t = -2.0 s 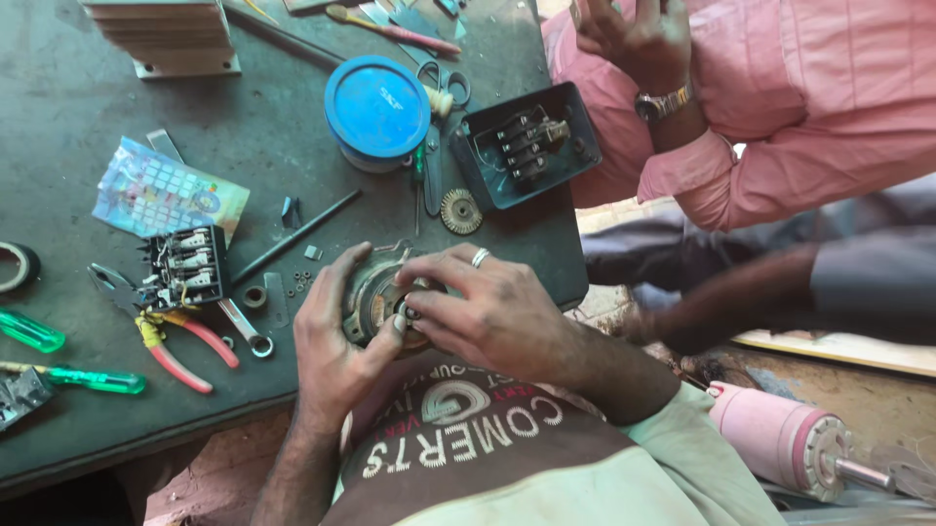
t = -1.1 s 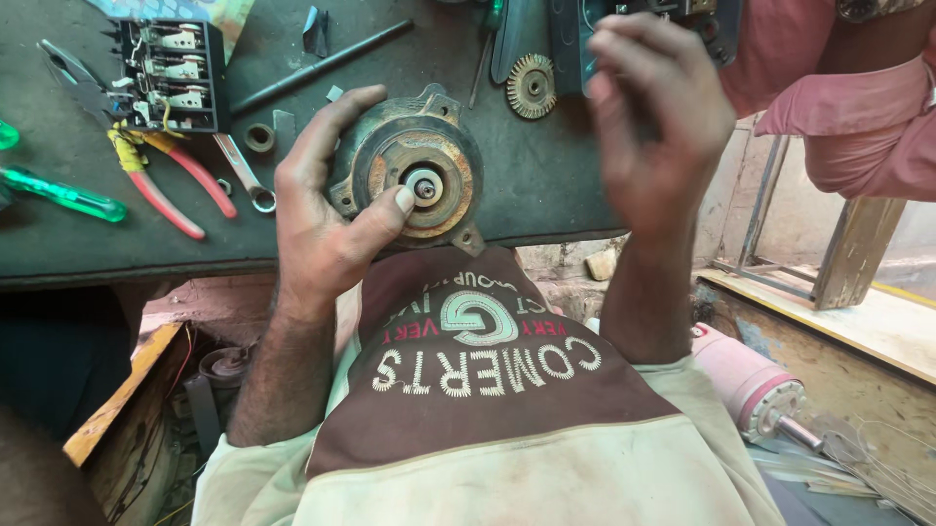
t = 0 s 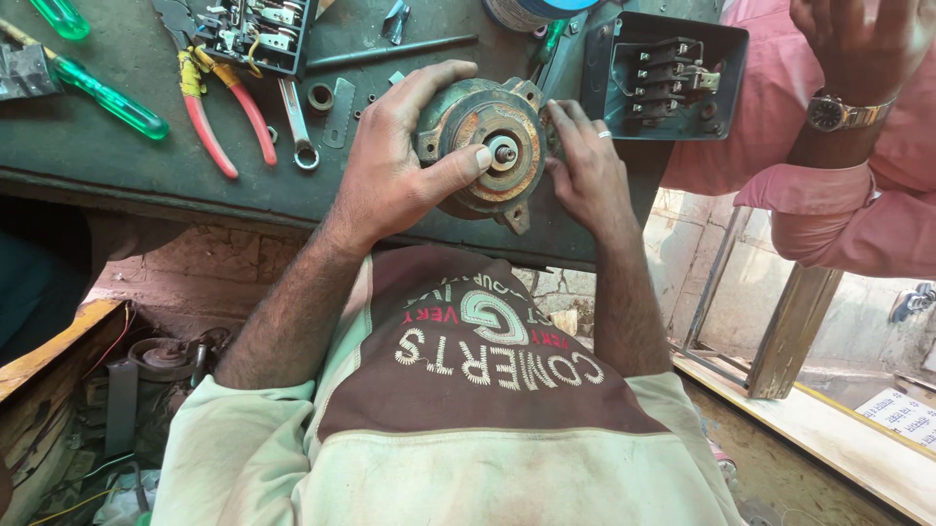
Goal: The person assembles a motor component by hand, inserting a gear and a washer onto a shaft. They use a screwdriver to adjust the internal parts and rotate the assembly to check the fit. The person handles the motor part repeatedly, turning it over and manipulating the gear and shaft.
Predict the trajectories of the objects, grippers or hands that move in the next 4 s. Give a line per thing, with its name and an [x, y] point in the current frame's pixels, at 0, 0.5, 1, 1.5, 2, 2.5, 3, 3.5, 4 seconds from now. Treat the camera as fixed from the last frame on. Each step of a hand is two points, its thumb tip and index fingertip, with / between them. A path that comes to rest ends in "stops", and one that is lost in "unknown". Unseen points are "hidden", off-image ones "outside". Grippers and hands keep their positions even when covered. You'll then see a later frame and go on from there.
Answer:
brass toothed gear wheel: [554, 139] [561, 157] [540, 183] stops
black rubber washer: hidden hidden hidden [517, 147] [508, 144] [498, 153] [497, 165] hidden hidden
left hand: [488, 159]/[466, 68] [483, 157]/[463, 62] [471, 144]/[462, 57] [493, 146]/[475, 57] [482, 148]/[465, 55] [476, 150]/[461, 58] [478, 160]/[466, 67] [479, 143]/[478, 57] [461, 137]/[463, 52]
right hand: [549, 163]/[551, 97] [543, 189]/[565, 113] [544, 170]/[556, 122] [520, 163]/[518, 122] [517, 162]/[507, 121] [503, 174]/[492, 128] [511, 184]/[491, 148] [540, 176]/[497, 131] [603, 133]/[621, 79]

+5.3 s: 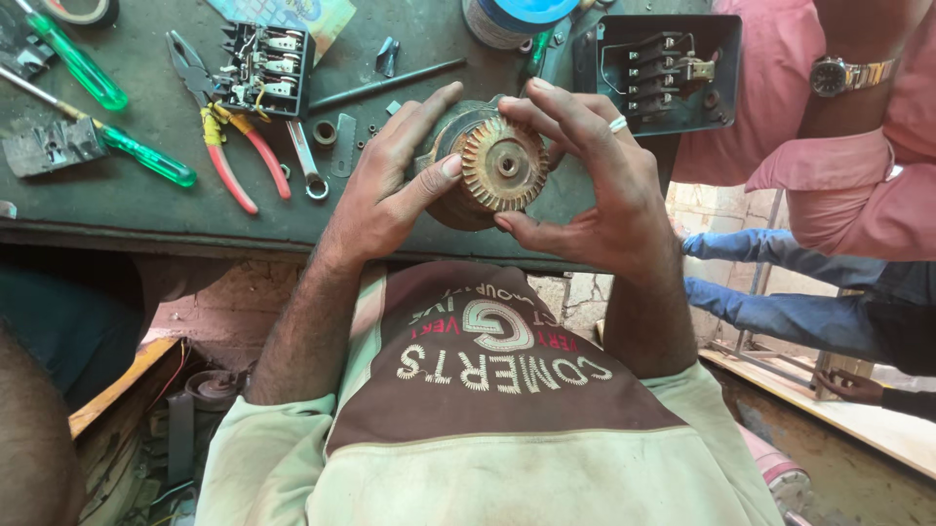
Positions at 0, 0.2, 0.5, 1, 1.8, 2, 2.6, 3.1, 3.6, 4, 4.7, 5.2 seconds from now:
round metal motor assembly with shaft: [475, 165] [473, 169] [472, 167] [457, 166] [473, 168] [482, 170] [492, 182] [476, 162] [460, 145] [455, 158] [456, 153] [453, 147]
brass toothed gear wheel: [505, 165] [504, 173] [497, 171] [494, 171] [499, 166] [505, 177] [515, 186] [508, 163] [480, 146] [481, 166] [469, 154] [479, 131]
left hand: [460, 165]/[456, 84] [460, 174]/[457, 90] [438, 147]/[454, 90] [421, 136]/[444, 83] [441, 132]/[455, 80] [448, 142]/[461, 87] [469, 152]/[474, 91] [424, 155]/[436, 95] [487, 194]/[499, 138] [475, 204]/[494, 156] [481, 201]/[492, 120] [493, 191]/[499, 124]
right hand: [495, 207]/[536, 77] [497, 219]/[534, 96] [476, 245]/[538, 89] [504, 217]/[477, 129] [602, 239]/[591, 125] [649, 152]/[636, 118] [516, 227]/[530, 113] [548, 209]/[476, 173] [475, 200]/[481, 95] [506, 221]/[433, 146] [510, 214]/[432, 102] [467, 191]/[540, 111]

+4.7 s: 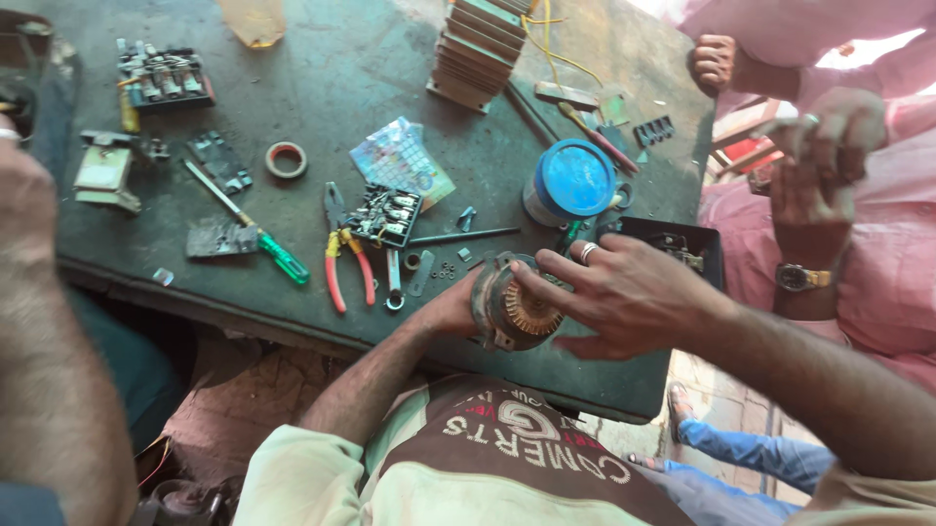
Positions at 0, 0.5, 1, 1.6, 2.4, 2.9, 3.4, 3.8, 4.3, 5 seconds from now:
round metal motor assembly with shaft: [509, 302] [510, 298] [508, 318] [496, 320] [503, 330] [513, 287] [508, 332] [501, 328] [510, 329] [504, 342]
brass toothed gear wheel: [532, 304] [535, 290] [540, 338] [517, 329] [531, 298] [539, 281] [544, 299] [549, 313] [553, 329] [546, 340]
left hand: [524, 341]/[537, 284] [533, 335]/[541, 287] [521, 355]/[533, 320] [502, 357]/[526, 315] [516, 365]/[532, 337] [547, 316]/[538, 282] [521, 354]/[529, 333] [516, 359]/[522, 333] [473, 335]/[483, 308] [472, 356]/[477, 322]
right hand: [555, 351]/[512, 269] [521, 330]/[577, 283] [547, 355]/[521, 308] [540, 356]/[498, 322] [534, 358]/[503, 338] [520, 315]/[564, 263] [528, 358]/[520, 337] [517, 366]/[528, 325] [539, 363]/[566, 303] [546, 350]/[541, 309]

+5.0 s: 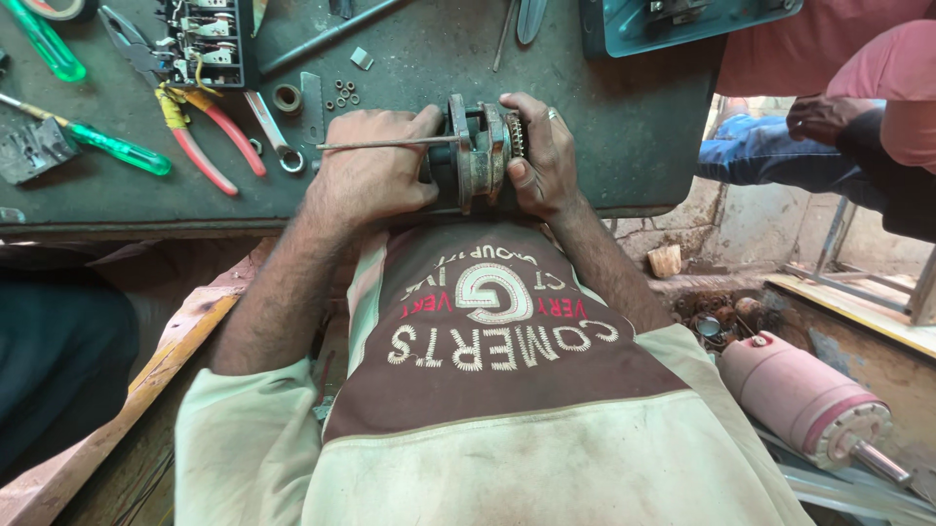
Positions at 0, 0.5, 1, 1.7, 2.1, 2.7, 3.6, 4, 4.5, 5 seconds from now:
round metal motor assembly with shaft: [465, 153] [470, 156] [471, 142] [469, 135] [473, 138] [471, 152] [479, 134] stops
brass toothed gear wheel: [515, 139] [518, 139] hidden hidden hidden hidden [523, 120] [525, 120] [529, 113] [526, 120]
left hand: [427, 184]/[420, 137] [417, 177]/[413, 142] [419, 140]/[411, 117] [426, 158]/[416, 118] [437, 173]/[414, 135] [433, 188]/[416, 161] [421, 160]/[415, 132] stops
right hand: [511, 157]/[507, 90] [517, 145]/[508, 107] [522, 109]/[496, 87] [507, 101]/[493, 90] [514, 91]/[496, 96] [513, 138]/[497, 96] [529, 119]/[513, 91] [527, 136]/[511, 85] [538, 113]/[518, 78] [527, 125]/[517, 101]

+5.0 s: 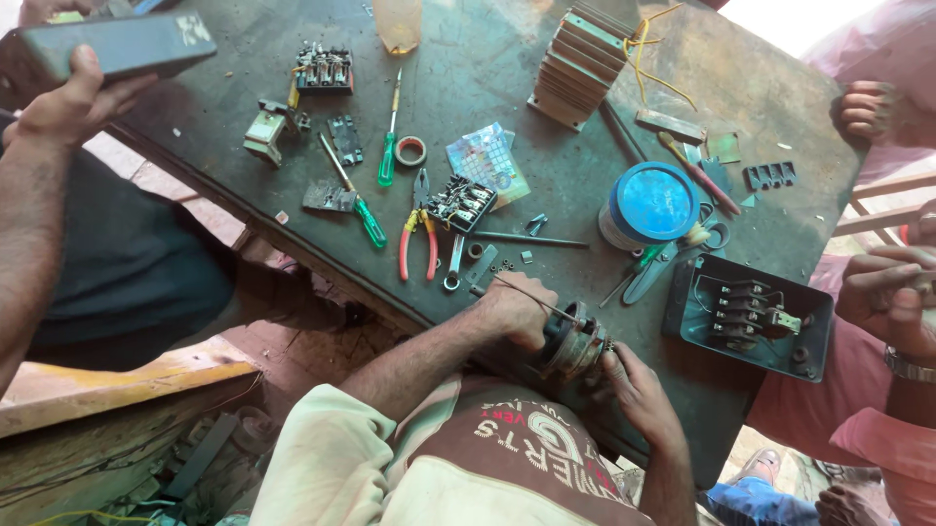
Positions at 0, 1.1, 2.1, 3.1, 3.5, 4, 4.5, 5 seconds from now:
round metal motor assembly with shaft: [570, 343] [571, 345] [550, 350] [553, 350] [551, 348] stops
brass toothed gear wheel: [600, 361] [601, 358] [591, 368] [596, 374] [611, 376] stops
small silver seal ring: hidden hidden hidden hidden [579, 363] [592, 360] [588, 362] [599, 373]
right hand: [601, 363]/[598, 346] [584, 388]/[611, 331] [572, 399]/[608, 335] [589, 394]/[610, 350] [578, 394]/[612, 338] [591, 379]/[601, 352] stops

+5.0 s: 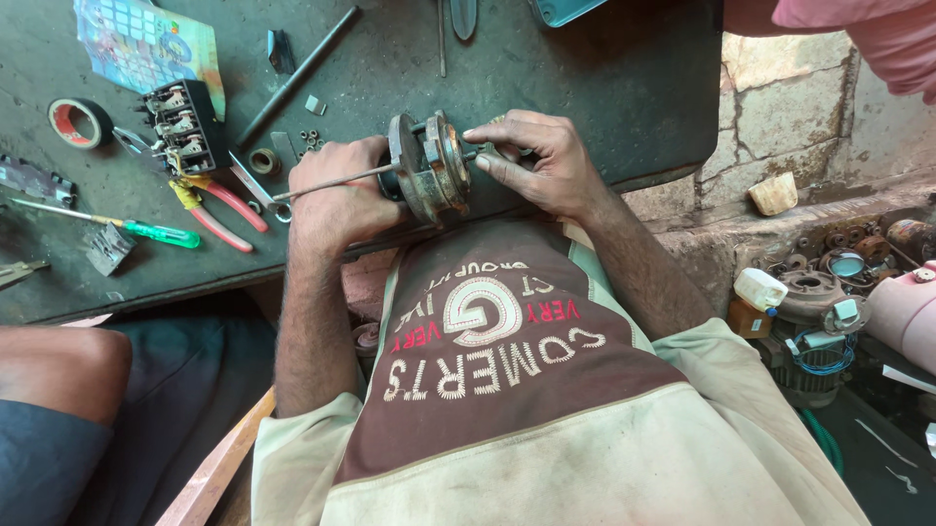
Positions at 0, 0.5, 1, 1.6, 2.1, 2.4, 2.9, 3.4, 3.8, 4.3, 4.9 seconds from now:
brass toothed gear wheel: [505, 152] [505, 152] [505, 152] [505, 152] [505, 152] [505, 152] [505, 152] [505, 152] [509, 147] [502, 143] [473, 151]
black rubber washer: hidden hidden [475, 145] [485, 91] stops
small silver seal ring: [490, 152] [518, 153] [513, 145] [511, 118] [468, 154] hidden hidden hidden hidden hidden hidden
left hand: [409, 201]/[383, 170] [418, 200]/[382, 171] [415, 201]/[383, 168] [408, 193]/[380, 166] [420, 192]/[387, 161] [420, 195]/[389, 159] [420, 193]/[387, 161] [410, 196]/[380, 166] [405, 199]/[379, 167] [400, 200]/[383, 159] [388, 200]/[378, 163]
right hand: [481, 168]/[469, 137] [476, 173]/[466, 140] [472, 165]/[474, 144] [528, 115]/[488, 96] [478, 170]/[464, 115] [474, 169]/[469, 142] [476, 166]/[467, 138] [505, 142]/[508, 99] [506, 189]/[510, 106] [501, 178]/[491, 102] [474, 187]/[453, 109]

